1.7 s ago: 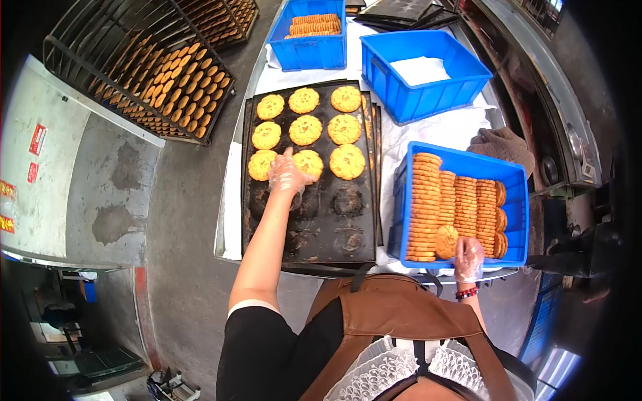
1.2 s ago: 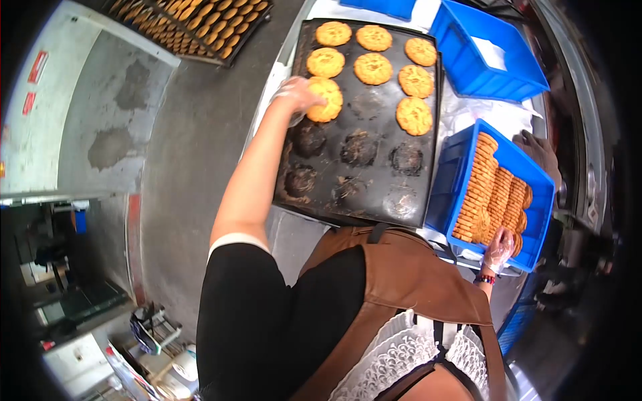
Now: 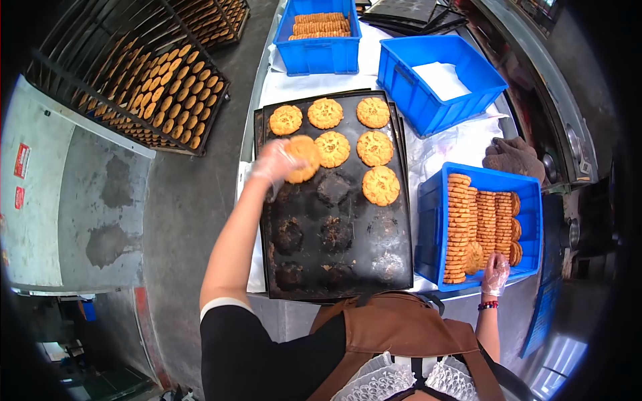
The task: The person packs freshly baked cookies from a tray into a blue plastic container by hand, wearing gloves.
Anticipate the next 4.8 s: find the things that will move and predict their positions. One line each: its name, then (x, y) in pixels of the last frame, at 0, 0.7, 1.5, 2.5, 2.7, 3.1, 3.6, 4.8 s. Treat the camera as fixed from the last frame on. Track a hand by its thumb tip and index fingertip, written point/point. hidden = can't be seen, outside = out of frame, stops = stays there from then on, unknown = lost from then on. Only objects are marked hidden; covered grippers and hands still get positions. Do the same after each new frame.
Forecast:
stack of golden cookies: (301, 158) (304, 126) (343, 161) (392, 208) (392, 208) (469, 212) (493, 237) (471, 256)
left hand: (308, 171)/(299, 142) (308, 135)/(296, 91) (352, 171)/(338, 134) (403, 227)/(397, 188) (408, 222)/(393, 178) (489, 231)/(474, 182) (498, 255)/(514, 219) (496, 259)/(494, 236)
right hand: (494, 255)/(493, 257) (495, 256)/(495, 263) (494, 256)/(494, 261) (484, 254)/(489, 242) (479, 254)/(480, 239) (483, 267)/(483, 253) (485, 279)/(483, 269) (490, 237)/(474, 246)

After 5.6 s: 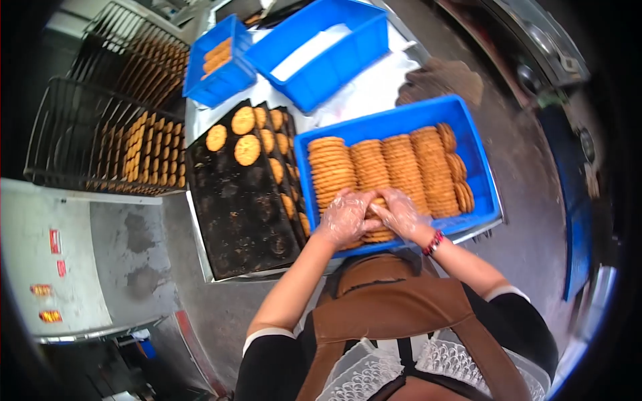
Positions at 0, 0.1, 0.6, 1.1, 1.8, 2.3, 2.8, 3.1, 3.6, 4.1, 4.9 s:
stack of golden cookies: (247, 149) (247, 149) (247, 148) (247, 156) (224, 139) (245, 127) (360, 158) (378, 185) (377, 193) (379, 202) (367, 198)
left hand: (380, 223)/(375, 195) (346, 197)/(338, 182) (254, 158)/(228, 138) (243, 160)/(235, 151) (222, 135)/(216, 131) (242, 122)/(229, 116) (353, 170)/(348, 150) (370, 195)/(371, 175) (368, 210)/(370, 177) (382, 228)/(380, 175) (344, 215)/(338, 196)
right hand: (372, 207)/(378, 191) (369, 215)/(376, 197) (366, 218)/(375, 197) (367, 217)/(372, 198) (368, 215)/(372, 197) (367, 214)/(377, 197) (368, 216)/(377, 195) (398, 189)/(403, 190) (382, 186)/(396, 186) (384, 190)/(395, 199) (375, 184)/(381, 168)

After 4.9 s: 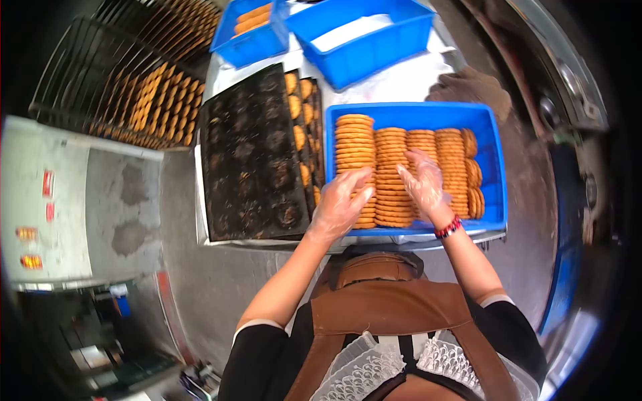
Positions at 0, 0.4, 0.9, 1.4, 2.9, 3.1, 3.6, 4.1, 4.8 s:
black baking tray: (253, 160) (246, 165) (238, 168) (230, 151) (522, 193) (515, 190) (505, 194) (505, 194) hidden
stack of golden cookies: hidden hidden hidden hidden hidden hidden hidden (313, 144) (213, 185)
left hand: (373, 190)/(368, 171) (271, 251)/(288, 255) (217, 232)/(235, 216) (204, 254)/(215, 236) (472, 215)/(470, 212) (476, 213)/(471, 212) (477, 216)/(476, 209) (411, 196)/(406, 188) (228, 186)/(204, 184)
right hand: (402, 168)/(410, 154) (295, 244)/(298, 236) (277, 248)/(276, 240) (265, 280)/(267, 275) (520, 202)/(520, 202) (512, 194)/(510, 200) (506, 204)/(507, 208) (526, 186)/(525, 188) (422, 193)/(421, 190)

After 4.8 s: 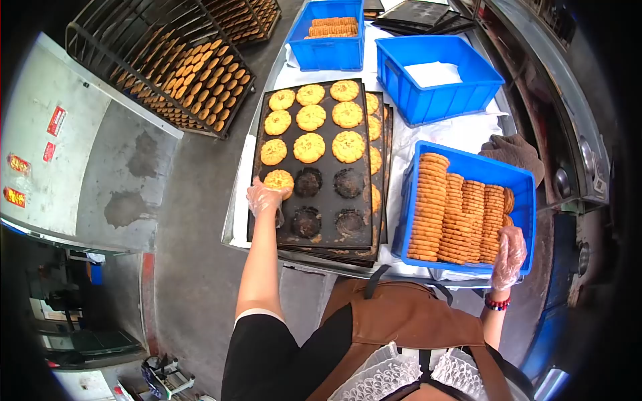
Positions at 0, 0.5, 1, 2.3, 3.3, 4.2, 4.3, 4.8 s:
stack of golden cookies: (279, 183) (275, 152) (283, 153) (351, 149) (330, 119) (476, 199) (469, 200) (456, 201)
left hand: (287, 189)/(256, 178) (278, 149)/(268, 151) (288, 157)/(276, 149) (353, 149)/(341, 137) (334, 124)/(317, 96) (469, 210)/(482, 185) (469, 211)/(478, 186) (430, 164)/(429, 148)
right hand: (505, 236)/(503, 233) (474, 237)/(474, 237) (464, 244)/(465, 243) (451, 248)/(454, 248) (472, 249)/(475, 250) (482, 185)/(468, 188) (470, 187)/(459, 188) (467, 203)/(464, 188)

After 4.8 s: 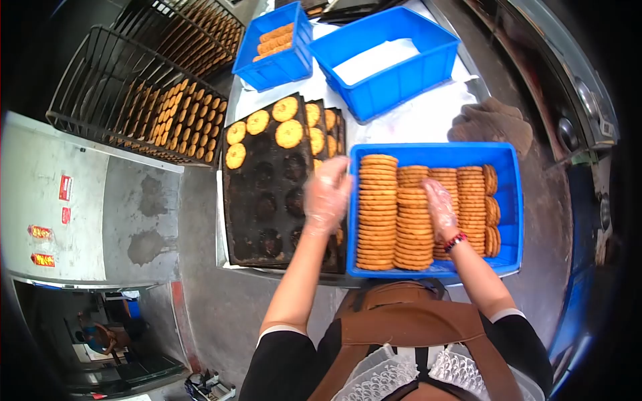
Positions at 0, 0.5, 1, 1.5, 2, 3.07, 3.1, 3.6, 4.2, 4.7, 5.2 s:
stack of golden cookies: (236, 155) (237, 153) (239, 144) (237, 132) (264, 120) (293, 111) (291, 112) (291, 139) (403, 154) (421, 176) (422, 179)
left hand: (349, 177)/(346, 161) (243, 156)/(221, 154) (239, 143)/(233, 142) (239, 132)/(226, 129) (261, 117)/(252, 118) (291, 109)/(284, 107) (290, 111)/(282, 109) (291, 140)/(289, 130) (399, 169)/(404, 125) (417, 188)/(427, 162) (429, 181)/(423, 158)
right hand: (429, 198)/(422, 182) (410, 194)/(412, 184) (416, 201)/(422, 186) (420, 212)/(428, 199) (416, 214)/(424, 201) (427, 233)/(436, 220) (428, 233)/(435, 220) (436, 227)/(445, 215) (451, 175)/(444, 178) (442, 170)/(432, 173) (439, 172)/(431, 171)

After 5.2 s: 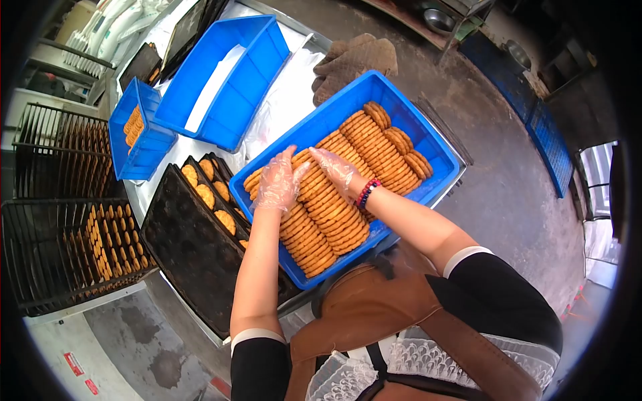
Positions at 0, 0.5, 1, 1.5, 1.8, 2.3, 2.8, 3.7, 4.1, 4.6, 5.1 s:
black baking tray: (196, 251) (196, 251) (196, 251) (200, 264) (197, 271) (182, 271) (201, 210) (470, 313) (450, 296) (482, 287) (518, 232)
left hand: (308, 165)/(292, 148) (308, 167)/(290, 148) (255, 308)/(256, 300) (259, 328)/(268, 323) (245, 324)/(256, 311) (201, 338)/(202, 329) (237, 368)/(243, 360) (415, 262)/(417, 245) (394, 232)/(393, 224) (438, 192)/(438, 189) (457, 169)/(453, 156)
right hand: (312, 150)/(311, 152) (312, 162)/(318, 158) (288, 224)/(279, 217) (270, 300)/(269, 295) (265, 309)/(262, 307) (233, 350)/(228, 343) (247, 385)/(250, 382) (466, 321)/(471, 318) (446, 319)/(445, 315) (480, 308)/(478, 305) (519, 255)/(518, 250)

